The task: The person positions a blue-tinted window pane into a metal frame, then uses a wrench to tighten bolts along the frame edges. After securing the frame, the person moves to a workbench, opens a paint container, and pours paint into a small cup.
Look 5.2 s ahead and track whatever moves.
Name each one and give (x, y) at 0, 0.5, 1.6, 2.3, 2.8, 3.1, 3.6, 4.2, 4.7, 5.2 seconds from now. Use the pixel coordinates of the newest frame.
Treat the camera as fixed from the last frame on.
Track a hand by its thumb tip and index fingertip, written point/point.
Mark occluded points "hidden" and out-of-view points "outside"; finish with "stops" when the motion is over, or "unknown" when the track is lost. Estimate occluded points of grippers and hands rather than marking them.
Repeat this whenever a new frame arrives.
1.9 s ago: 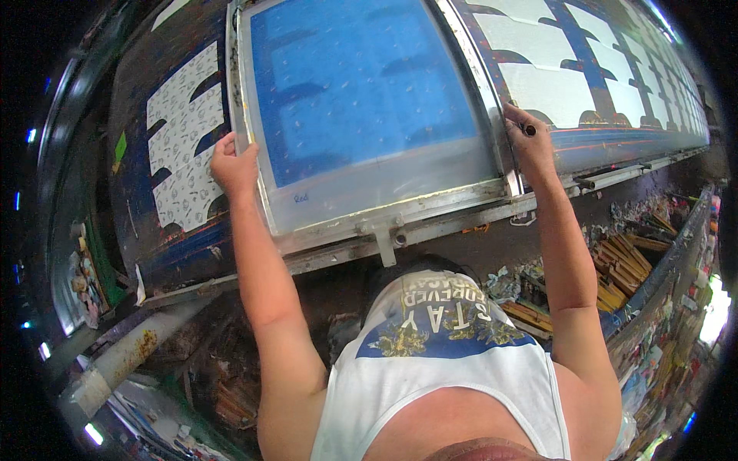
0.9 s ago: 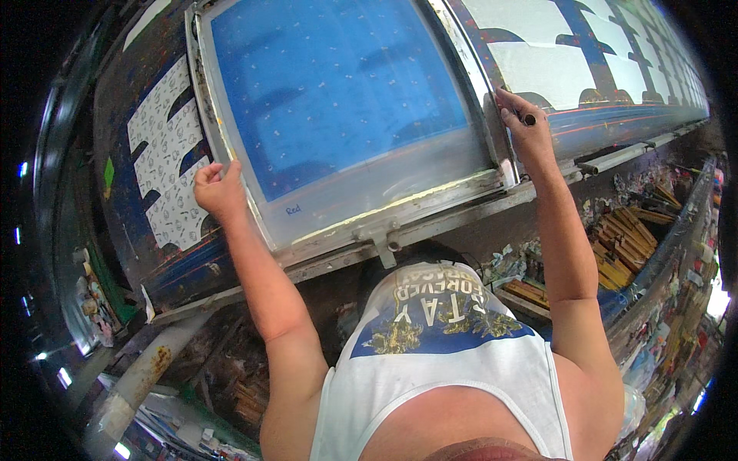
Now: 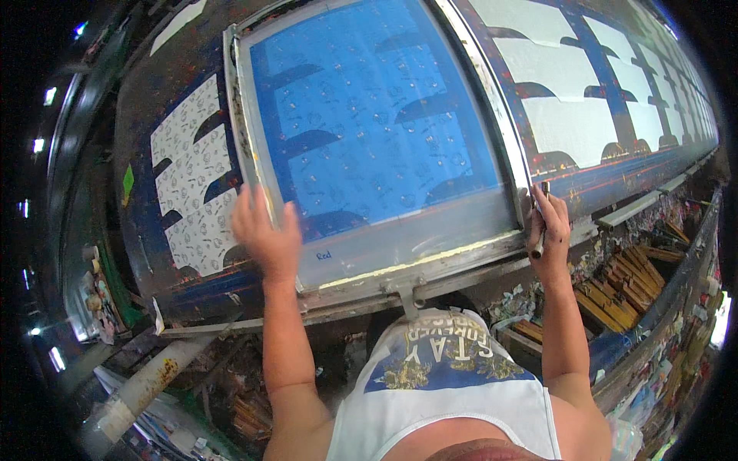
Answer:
metal frame with blue screen: (367, 124) (358, 127) (358, 127) (356, 161) (366, 150) (367, 150) (364, 150) (377, 127) stops
metal socket wrench: (541, 225) (546, 244) (537, 260) (501, 283) (509, 284) (504, 280) (495, 294) (522, 332) (582, 379) (600, 388)
left hand: (288, 205)/(261, 182) (365, 108)/(339, 82) (261, 156)/(247, 138) (277, 255)/(266, 241) (280, 247)/(269, 232) (284, 246)/(272, 229) (282, 245)/(269, 229) (280, 256)/(263, 241) (418, 356)/(415, 368) (473, 330)/(466, 302)
right hand: (535, 223)/(537, 185) (539, 229)/(542, 200) (528, 238)/(529, 213) (493, 260)/(481, 242) (501, 268)/(496, 250) (496, 269)/(493, 250) (487, 280)/(485, 261) (516, 324)/(516, 310) (580, 369)/(589, 364) (605, 376)/(610, 373)

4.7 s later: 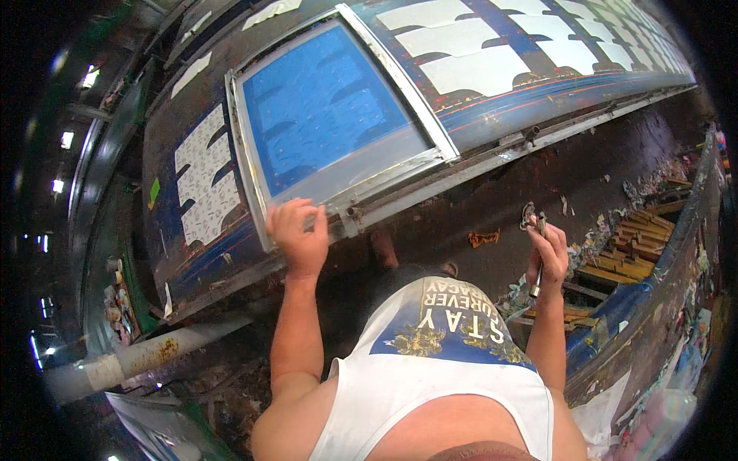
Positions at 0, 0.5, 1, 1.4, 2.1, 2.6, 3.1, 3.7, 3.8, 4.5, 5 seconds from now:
metal socket wrench: (537, 256) (580, 277) (531, 241) (520, 236) (647, 233) (686, 316) hidden hidden hidden hidden hidden
left hand: (319, 210)/(312, 212) (384, 214)/(363, 179) (370, 192)/(354, 164) (365, 151)/(362, 145) (574, 118)/(581, 116) (665, 145)/(671, 145) (679, 96)/(683, 95) unknown
right hand: (530, 247)/(529, 227) (580, 260)/(580, 247) (523, 229)/(524, 209) (513, 224)/(512, 203) (642, 239)/(653, 222) (686, 315)/(689, 316) (680, 312)/(681, 316) unknown

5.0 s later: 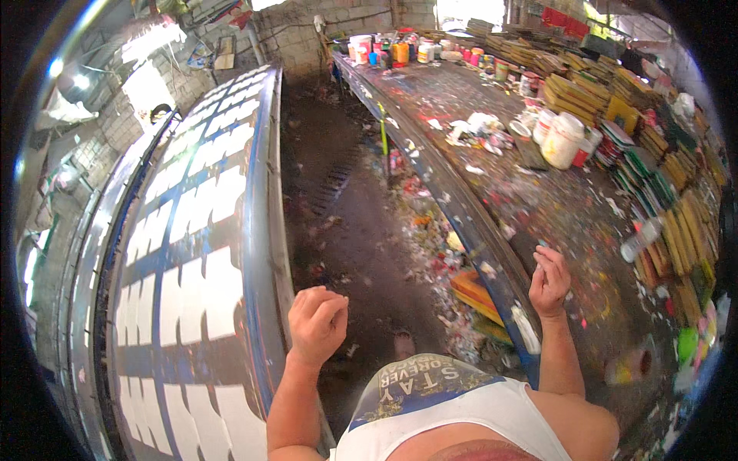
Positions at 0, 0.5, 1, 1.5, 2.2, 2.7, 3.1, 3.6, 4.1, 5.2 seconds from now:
long stirring stick with multicolored stains: hidden hidden hidden (398, 40) (398, 40) (390, 39) (388, 39) (381, 37) (389, 36) (395, 40)
left hand: (340, 304)/(341, 304) (257, 174)/(258, 170) (313, 77)/(314, 73) (345, 53)/(345, 49) (373, 49)/(374, 42) (384, 48)/(387, 44) (379, 49)/(382, 42) (378, 47)/(380, 41) stops
right hand: (542, 263)/(537, 256) (376, 99)/(370, 95) (377, 57)/(374, 53) (386, 39)/(385, 36) (389, 24)/(398, 25) (382, 23)/(381, 27) (381, 21)/(380, 23) (374, 17)/(372, 22) (382, 14)/(381, 16) (384, 19)/(385, 19)

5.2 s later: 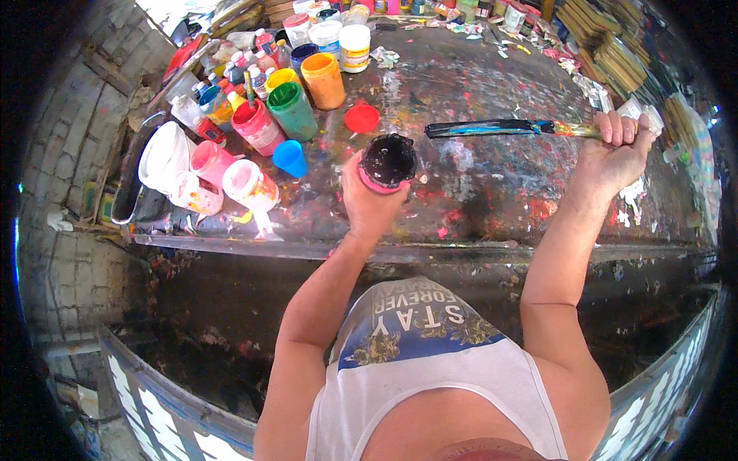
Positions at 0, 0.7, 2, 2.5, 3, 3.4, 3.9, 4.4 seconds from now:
pink jar of black paint: (387, 164) (376, 159) (399, 154) (347, 131) (358, 137) stops
long stirring stick with multicolored stains: (536, 128) (545, 147) (568, 189) (620, 177) (585, 122) (354, 70) hidden hidden
left hand: (405, 185)/(364, 152) (405, 181)/(365, 158) (441, 186)/(396, 158) (388, 143)/(342, 134) (368, 205)/(324, 186) (177, 322)/(170, 325) (117, 301)/(106, 292) (115, 196)/(115, 183)
right hand: (651, 131)/(637, 115) (671, 181)/(657, 159) (684, 261)/(679, 242) (695, 230)/(695, 197) (685, 197)/(685, 170) (463, 107)/(393, 16) unknown

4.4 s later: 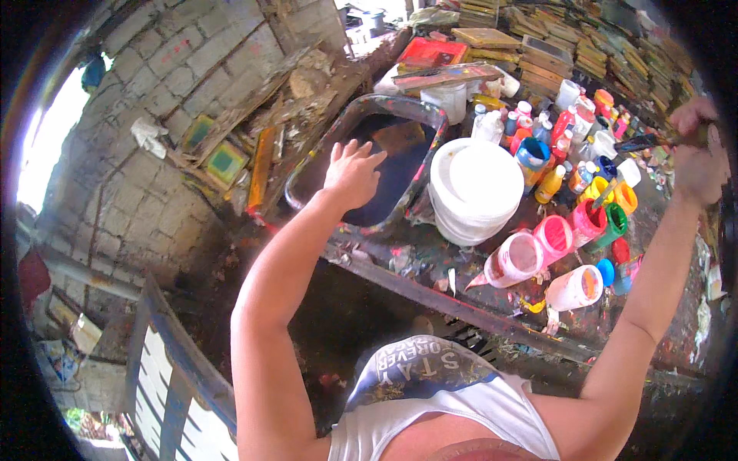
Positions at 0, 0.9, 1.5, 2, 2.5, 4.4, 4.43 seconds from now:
long stirring stick with multicolored stains: hidden (345, 68) (360, 133) (354, 157) (348, 160) (354, 148) (354, 148)
brown sponge: (399, 137) (396, 149) (381, 159) (377, 146) (369, 148) stops
left hand: (376, 175)/(383, 154) (368, 143)/(370, 142) (374, 132)/(383, 135) (374, 145)/(380, 143) (370, 147)/(376, 148) (365, 139)/(365, 142) (368, 137)/(370, 140)

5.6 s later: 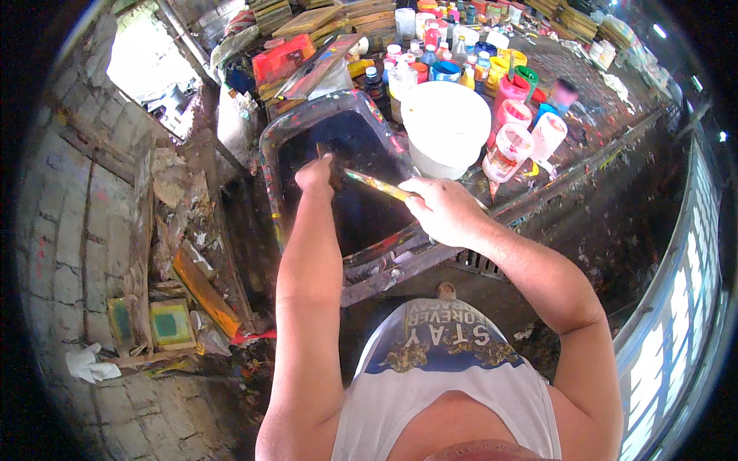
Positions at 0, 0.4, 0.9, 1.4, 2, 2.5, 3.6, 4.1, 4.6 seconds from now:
long stirring stick with multicolored stains: (371, 182) (404, 190) (450, 188) (508, 157) (661, 199) (671, 178) (602, 101) (619, 92) hidden
brown sponge: (330, 165) (324, 159) (316, 179) (346, 168) hidden hidden hidden hidden hidden
jar of red paint: (512, 92) (512, 92) (512, 92) (512, 92) (512, 92) (512, 92) (525, 81) (575, 60) (616, 90)
stirring stick with red-coated tip: hidden hidden hidden (513, 63) (513, 63) (513, 63) (532, 58) (586, 48) (638, 92)
left hand: (329, 153)/(321, 161) (331, 161)/(317, 164) (317, 146)/(311, 145) (311, 164)/(314, 141) (390, 127)/(358, 92) (505, 70)/(484, 38) (568, 81)/(560, 46) (612, 68)/(620, 39) (636, 94)/(637, 68)
right hand: (408, 203)/(402, 189) (468, 229)/(458, 207) (501, 239)/(496, 215) (541, 212)/(544, 189) (656, 232)/(657, 225) (668, 206)/(668, 200) (613, 117)/(609, 116) (622, 97)/(622, 86) (649, 90)/(651, 85)

